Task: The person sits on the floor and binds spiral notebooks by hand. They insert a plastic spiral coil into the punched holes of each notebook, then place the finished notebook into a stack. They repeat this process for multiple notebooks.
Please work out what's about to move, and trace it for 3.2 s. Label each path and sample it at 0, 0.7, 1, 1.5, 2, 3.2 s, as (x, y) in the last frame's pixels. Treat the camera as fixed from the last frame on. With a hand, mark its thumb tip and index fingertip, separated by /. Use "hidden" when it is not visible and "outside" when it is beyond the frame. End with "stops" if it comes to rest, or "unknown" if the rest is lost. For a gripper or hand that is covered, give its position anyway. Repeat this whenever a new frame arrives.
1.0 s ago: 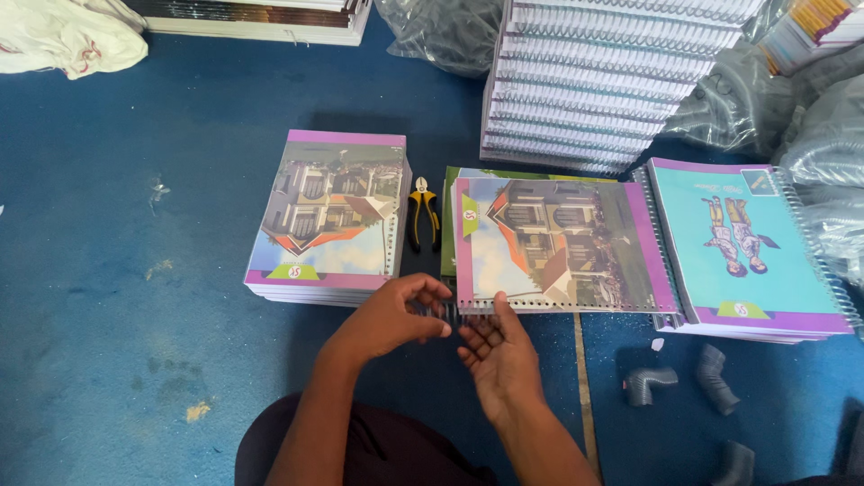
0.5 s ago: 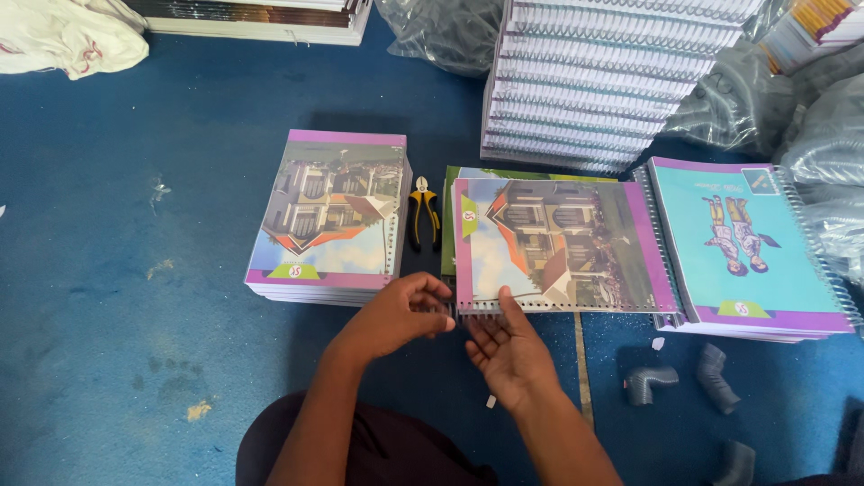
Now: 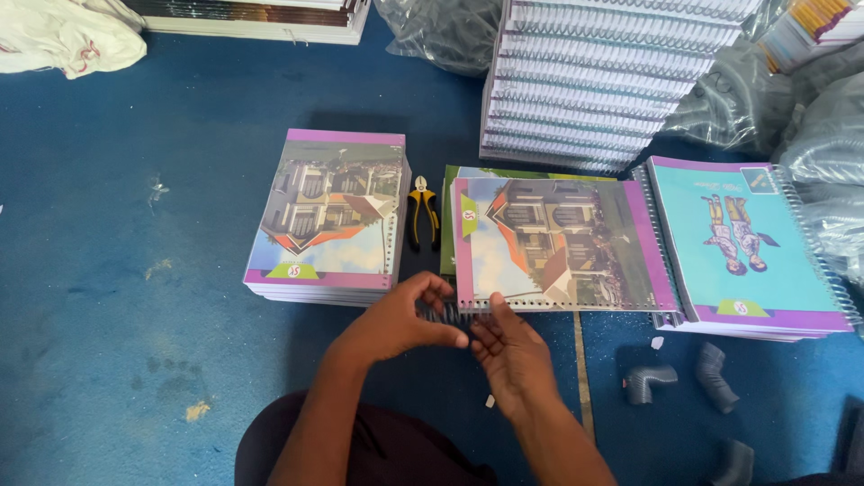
right hand: (496, 299)/(490, 311) (485, 299)/(473, 302) (477, 300)/(477, 309) (516, 302)/(486, 308) (516, 288)/(489, 304) (496, 296)/(481, 312)

